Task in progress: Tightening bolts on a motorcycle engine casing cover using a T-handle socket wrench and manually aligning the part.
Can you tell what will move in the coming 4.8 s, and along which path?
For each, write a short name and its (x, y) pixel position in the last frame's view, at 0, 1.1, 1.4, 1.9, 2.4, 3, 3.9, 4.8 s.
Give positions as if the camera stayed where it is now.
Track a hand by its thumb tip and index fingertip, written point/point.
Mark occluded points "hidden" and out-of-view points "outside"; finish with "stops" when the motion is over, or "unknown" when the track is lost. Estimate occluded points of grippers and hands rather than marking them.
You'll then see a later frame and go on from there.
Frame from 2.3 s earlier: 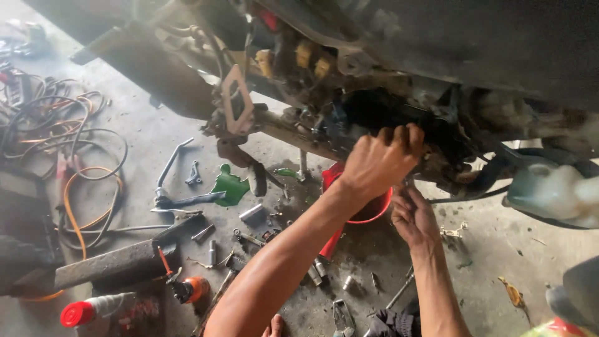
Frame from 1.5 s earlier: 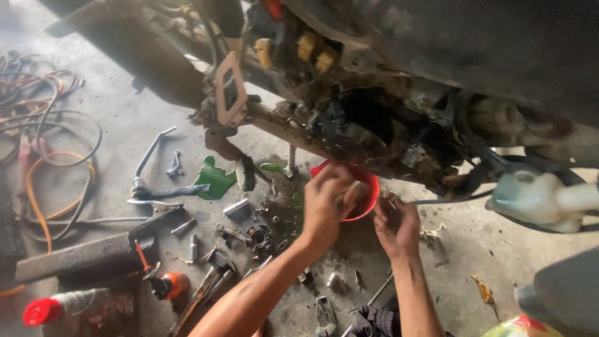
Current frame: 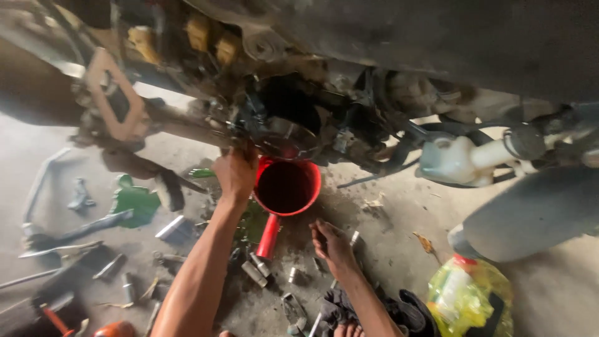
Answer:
bunch of dark bolts: (318, 234) (339, 246) (331, 249) (324, 258) stops
left hand: (257, 151)/(247, 151) (332, 248)/(332, 245) (330, 258)/(331, 249) (231, 164)/(220, 135) (228, 147)/(222, 112) (229, 150)/(223, 110) (230, 152)/(230, 112) (236, 154)/(230, 113)
right hand: (318, 222)/(310, 227) (342, 252)/(338, 240) (337, 254)/(331, 236) (367, 203)/(381, 177) (360, 172)/(388, 139) (365, 163)/(378, 166) (360, 171)/(369, 161) (354, 168)/(366, 166)

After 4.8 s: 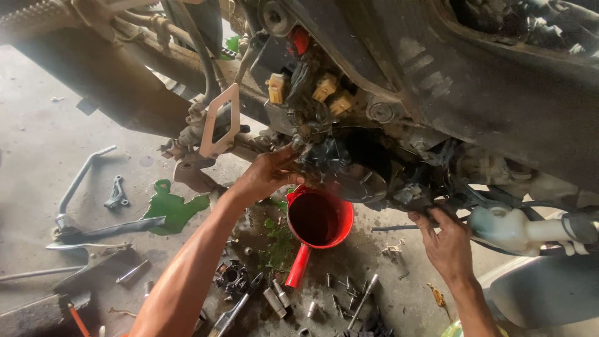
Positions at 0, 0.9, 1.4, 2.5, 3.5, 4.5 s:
left hand: (303, 183)/(301, 144) (301, 184)/(299, 148) (304, 183)/(297, 150) (308, 183)/(299, 150) (304, 183)/(299, 146) (321, 180)/(310, 148)
right hand: (409, 215)/(417, 214) (405, 218)/(413, 219) (408, 222)/(420, 211) (367, 160)/(379, 140) (434, 223)/(455, 208) (412, 218)/(420, 212)

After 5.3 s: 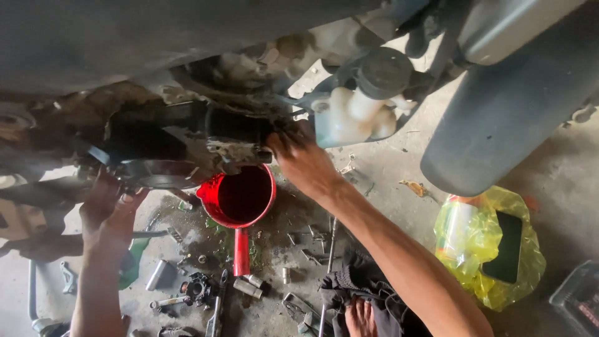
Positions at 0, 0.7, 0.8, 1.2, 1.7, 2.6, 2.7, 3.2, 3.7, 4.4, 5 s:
left hand: (112, 170)/(114, 147) (129, 193)/(100, 159) (127, 194)/(101, 160) (136, 199)/(114, 169) (127, 197)/(110, 164) (83, 218)/(120, 165) (83, 220)/(121, 167) (85, 220)/(117, 166) (80, 222)/(119, 178) (106, 211)/(131, 170) (107, 207)/(130, 168)
right hand: (280, 147)/(271, 138) (299, 154)/(290, 149) (292, 161)/(291, 153) (302, 152)/(305, 149) (291, 142)/(299, 137) (299, 125)/(322, 125) (304, 122)/(331, 121) (310, 116)/(337, 115) (321, 114)/(351, 118) (329, 120)/(336, 120) (329, 126)/(333, 125)

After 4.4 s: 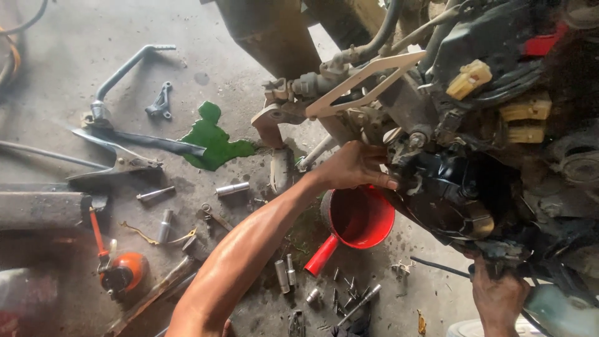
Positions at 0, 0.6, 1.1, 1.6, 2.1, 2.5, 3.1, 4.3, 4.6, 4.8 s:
left hand: (394, 187)/(393, 157) (398, 186)/(399, 158) (410, 164)/(393, 144) (410, 156)/(399, 144) (412, 156)/(398, 147) (412, 157)/(399, 152) (409, 155)/(400, 147) (425, 160)/(397, 188) (423, 160)/(397, 191) (422, 160)/(395, 197)
right hand: (479, 260)/(485, 267) (475, 262)/(479, 266) (481, 276)/(484, 264) (512, 265)/(483, 271) (512, 266)/(472, 280) (513, 266)/(472, 274) (514, 271)/(465, 262) (509, 262)/(479, 290) (511, 265)/(486, 292) (511, 262)/(481, 288)

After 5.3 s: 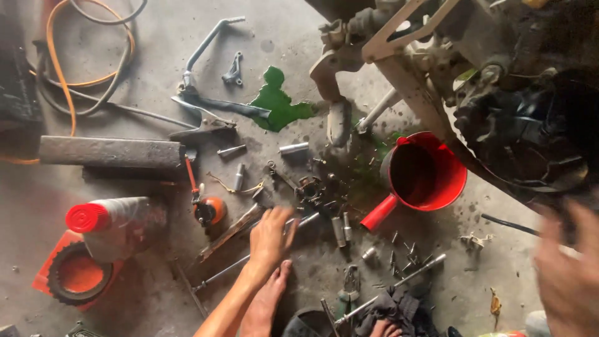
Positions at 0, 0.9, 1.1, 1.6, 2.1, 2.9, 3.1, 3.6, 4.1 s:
hammer with wooden handle: (236, 227) (244, 225) (304, 209) (375, 126) (376, 112) (384, 118) stops
left hand: (297, 221)/(294, 215) (262, 215)/(257, 210) (326, 222)/(334, 209) (412, 148)/(417, 139) (420, 147)/(423, 132) (423, 146)/(423, 138) stops
right hand: (548, 204)/(563, 204) (511, 118)/(565, 96) (518, 109)/(563, 99) (503, 165)/(474, 121) (521, 167)/(479, 126) (495, 153)/(476, 127) (494, 153)/(476, 128) (488, 151)/(476, 126) (493, 156)/(477, 125)

